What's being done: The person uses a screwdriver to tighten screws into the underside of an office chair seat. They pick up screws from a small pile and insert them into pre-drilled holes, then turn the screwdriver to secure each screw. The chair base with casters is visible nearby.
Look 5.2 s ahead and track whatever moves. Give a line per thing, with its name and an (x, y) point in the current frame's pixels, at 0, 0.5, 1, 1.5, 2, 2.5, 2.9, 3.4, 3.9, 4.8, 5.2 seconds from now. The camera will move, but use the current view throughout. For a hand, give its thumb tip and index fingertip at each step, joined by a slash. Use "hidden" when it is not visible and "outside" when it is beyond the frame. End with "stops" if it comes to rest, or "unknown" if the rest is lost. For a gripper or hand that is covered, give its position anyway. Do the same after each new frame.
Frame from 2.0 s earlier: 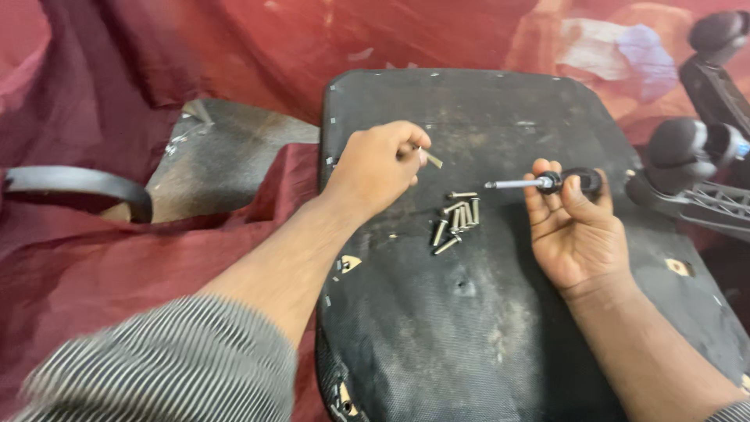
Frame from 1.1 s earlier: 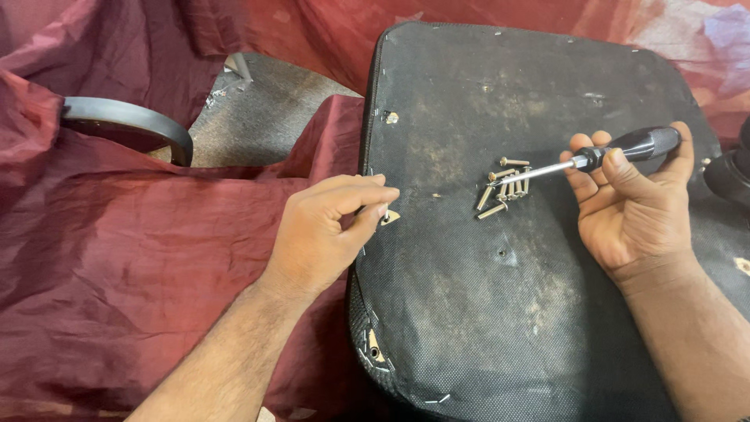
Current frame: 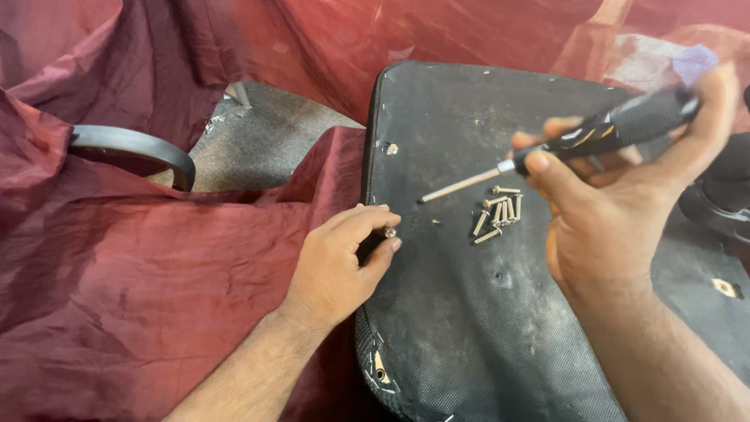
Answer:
black-handled screwdriver: (562, 145) (478, 121) (438, 122) (437, 126) (429, 135) (434, 131) (431, 130) (429, 130) (436, 123) (432, 125) (430, 127)
left hand: (396, 243)/(391, 218) (409, 244)/(390, 221) (406, 245)/(390, 230) (404, 246)/(378, 230) (392, 246)/(387, 237) (377, 238)/(387, 232) (409, 247)/(381, 234) (393, 235)/(390, 238) (407, 240)/(387, 234) (406, 246)/(389, 237) (401, 247)/(389, 240)
right hand: (547, 167)/(696, 101) (453, 155)/(607, 24) (435, 142)/(515, 15) (417, 168)/(492, 15) (382, 179)/(467, 6) (404, 171)/outside (390, 167)/(484, 4) (387, 173)/(479, 1) (404, 163)/outside (407, 166)/outside (406, 179)/(491, 4)

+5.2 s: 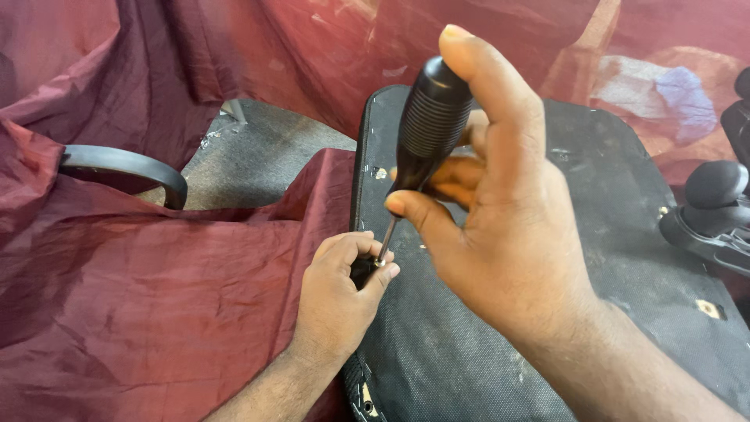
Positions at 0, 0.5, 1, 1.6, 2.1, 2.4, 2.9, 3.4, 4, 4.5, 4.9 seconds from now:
black-handled screwdriver: (420, 159) (416, 170) (418, 169) (417, 168) (417, 174) (406, 167) (417, 162) (416, 167) (406, 165) (410, 170) (413, 166)
right hand: (398, 207)/(473, 50) (380, 207)/(456, 62) (386, 207)/(453, 57) (379, 204)/(451, 65) (385, 209)/(454, 71) (404, 208)/(440, 60) (403, 199)/(466, 49) (398, 208)/(466, 61) (375, 202)/(430, 56) (373, 210)/(449, 57) (386, 204)/(459, 82)

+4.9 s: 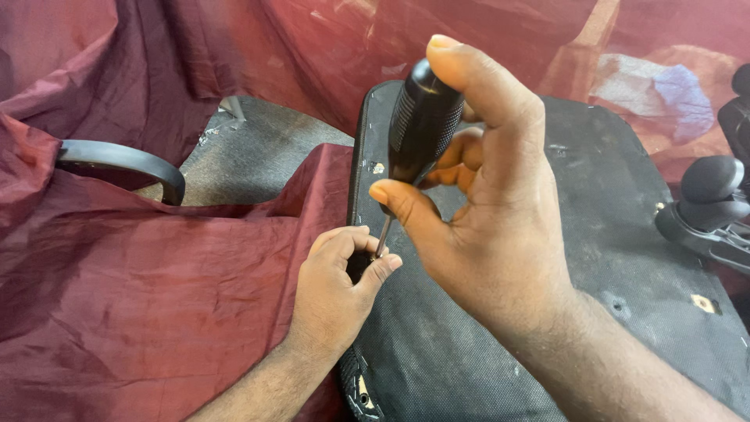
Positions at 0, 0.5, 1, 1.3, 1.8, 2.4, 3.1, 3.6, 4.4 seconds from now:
black-handled screwdriver: (411, 158) (410, 161) (417, 166) (410, 164) (413, 165) (421, 161) (431, 158) (424, 166) (416, 163)
left hand: (402, 260)/(384, 255) (399, 259)/(383, 255) (395, 264)/(378, 253) (397, 262)/(381, 252) (395, 264)/(379, 256) (393, 265)/(375, 242) (395, 263)/(379, 254) stops
right hand: (385, 197)/(458, 74) (382, 194)/(446, 74) (382, 202)/(458, 77) (394, 201)/(443, 63) (399, 207)/(456, 73) (404, 195)/(470, 60) (405, 190)/(486, 67) (398, 202)/(476, 55) (395, 196)/(466, 61)

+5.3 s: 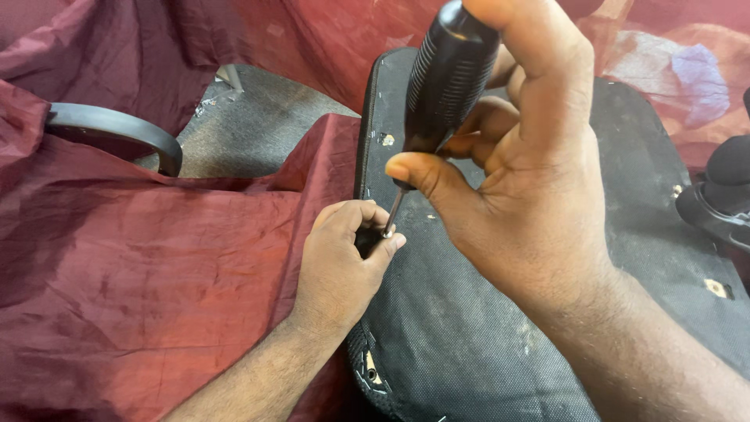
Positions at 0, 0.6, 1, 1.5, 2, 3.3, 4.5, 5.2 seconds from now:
black-handled screwdriver: (428, 129) (430, 135) (433, 135) (431, 133) (429, 134) (455, 128) (465, 127) (463, 126)
left hand: (402, 241)/(386, 232) (402, 239)/(386, 229) (401, 238)/(385, 231) (400, 240)/(383, 232) (403, 247)/(386, 232) (411, 247)/(377, 206) (393, 238)/(381, 227) (395, 242)/(373, 234)
right hand: (402, 163)/(491, 14) (407, 177)/(507, 22) (399, 168)/(512, 16) (405, 166)/(496, 7) (405, 177)/(488, 25) (425, 142)/(511, 9) (422, 139)/(513, 21) (419, 136)/(503, 19)

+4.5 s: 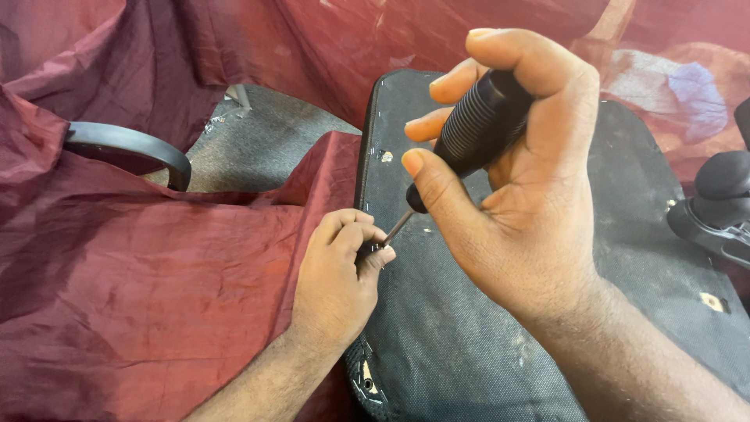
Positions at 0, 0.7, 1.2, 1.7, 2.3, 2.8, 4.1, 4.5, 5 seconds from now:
black-handled screwdriver: (455, 152) (452, 152) (456, 152) (459, 152) (456, 151) (449, 153) (422, 152) (424, 151) (420, 156)
left hand: (392, 253)/(380, 243) (394, 257)/(373, 249) (400, 260)/(374, 232) (397, 262)/(378, 216) (394, 257)/(386, 230) (389, 255)/(388, 234) (395, 255)/(380, 239) stops
right hand: (415, 162)/(494, 60) (413, 159)/(485, 58) (416, 152)/(480, 60) (421, 153)/(476, 50) (417, 145)/(478, 53) (412, 150)/(468, 48) (424, 178)/(468, 61) (437, 175)/(479, 60) (427, 175)/(470, 74)

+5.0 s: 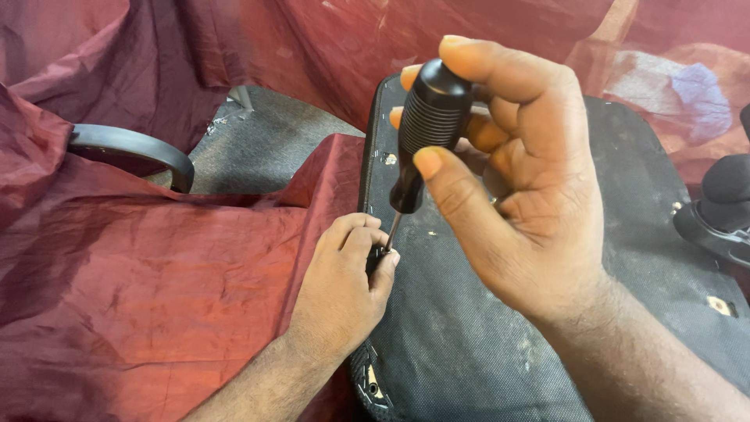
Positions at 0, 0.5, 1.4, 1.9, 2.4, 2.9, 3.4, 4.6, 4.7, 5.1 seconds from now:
right hand: (429, 174)/(473, 71) (412, 167)/(489, 64) (424, 162)/(475, 69) (408, 177)/(469, 67) (402, 169)/(464, 66) (418, 179)/(474, 78) (422, 191)/(476, 97) (404, 178)/(483, 73) (411, 173)/(483, 69) (429, 188)/(493, 87)

